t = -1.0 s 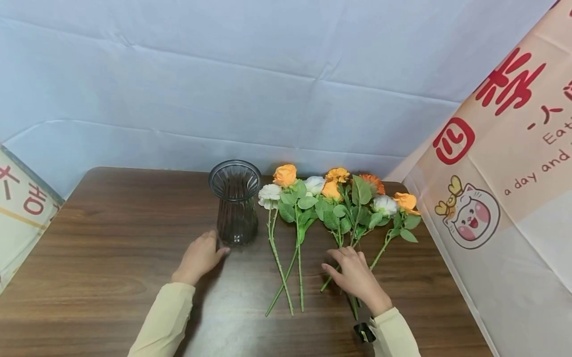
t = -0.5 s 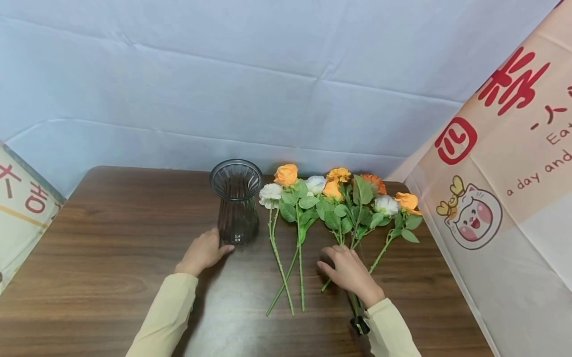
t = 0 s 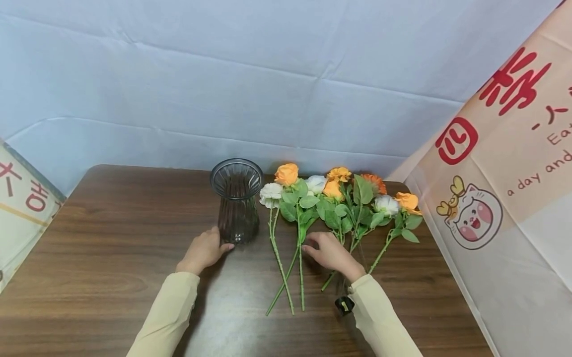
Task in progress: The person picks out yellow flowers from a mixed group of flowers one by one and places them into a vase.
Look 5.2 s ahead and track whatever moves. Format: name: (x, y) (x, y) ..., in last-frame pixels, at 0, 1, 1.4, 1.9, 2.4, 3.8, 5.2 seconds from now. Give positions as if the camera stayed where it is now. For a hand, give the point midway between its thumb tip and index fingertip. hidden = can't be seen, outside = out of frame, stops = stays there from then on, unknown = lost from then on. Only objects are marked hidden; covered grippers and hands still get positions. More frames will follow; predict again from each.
yellow-orange rose: (295, 202) (301, 206) (318, 202) (349, 199) (361, 206) (382, 164) (335, 132)
right hand: (310, 244) (310, 243) (318, 240) (329, 234) (330, 230) (354, 181) (288, 162)

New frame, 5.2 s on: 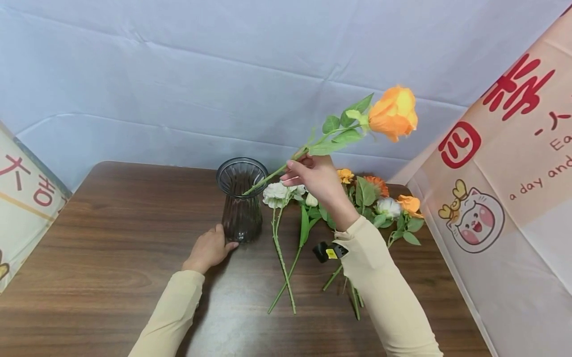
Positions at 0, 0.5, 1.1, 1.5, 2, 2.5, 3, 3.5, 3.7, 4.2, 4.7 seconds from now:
yellow-orange rose: (340, 134) (318, 143) (317, 145) (300, 146) (287, 154) stops
right hand: (294, 162) (279, 174) (282, 174) (276, 174) (279, 183) (293, 193) (323, 206) (350, 228) (355, 233) (366, 235) (365, 233)

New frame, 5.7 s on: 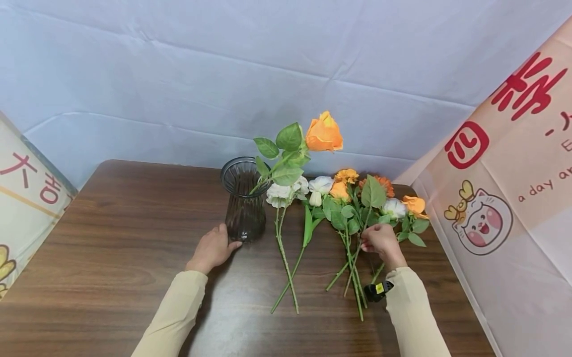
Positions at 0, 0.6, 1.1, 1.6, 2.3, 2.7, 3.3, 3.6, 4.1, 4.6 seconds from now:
dark orange sunflower: (373, 200) (380, 200) (388, 200) (392, 202) (394, 204) (398, 203) (404, 195) (406, 189) (409, 175) (404, 160)
right hand: (369, 233) (370, 233) (368, 232) (366, 231) (362, 227) (363, 223) (368, 211) (369, 204) (368, 188) (358, 174)

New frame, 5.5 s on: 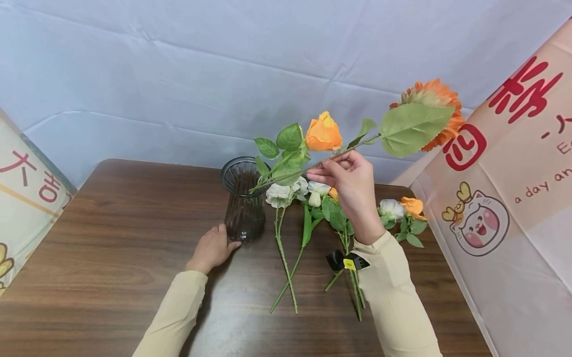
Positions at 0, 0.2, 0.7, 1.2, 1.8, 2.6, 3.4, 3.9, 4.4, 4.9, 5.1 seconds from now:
dark orange sunflower: (386, 134) (381, 130) (362, 123) (343, 131) (335, 141) (328, 136) (317, 130) (310, 128) (313, 129) (310, 132) (308, 136)
right hand: (331, 161) (328, 160) (313, 160) (297, 168) (289, 173) (290, 169) (288, 165) (281, 169) (283, 161) (282, 165) (280, 169)

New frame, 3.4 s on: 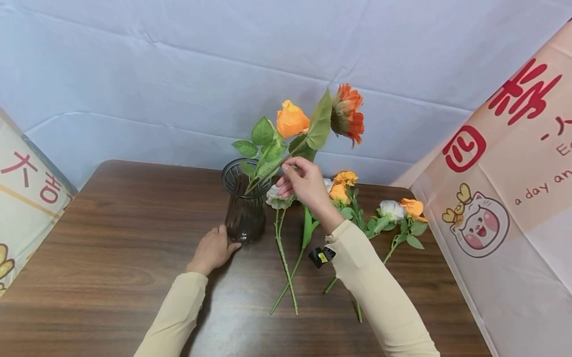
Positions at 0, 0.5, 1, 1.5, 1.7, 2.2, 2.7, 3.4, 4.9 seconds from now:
dark orange sunflower: (317, 131) (310, 129) (313, 130) (310, 133) (308, 137) (303, 144) stops
right hand: (288, 167) (281, 171) (284, 162) (282, 166) (280, 170) (279, 180) (285, 184) (306, 200) (367, 218)

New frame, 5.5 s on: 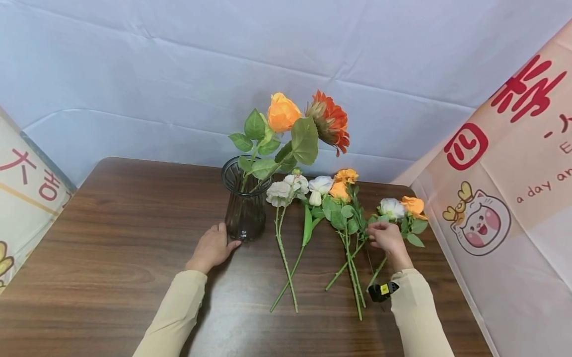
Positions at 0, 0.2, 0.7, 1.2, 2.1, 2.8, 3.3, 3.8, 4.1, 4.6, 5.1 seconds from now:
yellow-orange marigold: (356, 200) (356, 200) (356, 200) (357, 202) (369, 198) (376, 195) (377, 199) (380, 200) (382, 201) (393, 198) (393, 198)

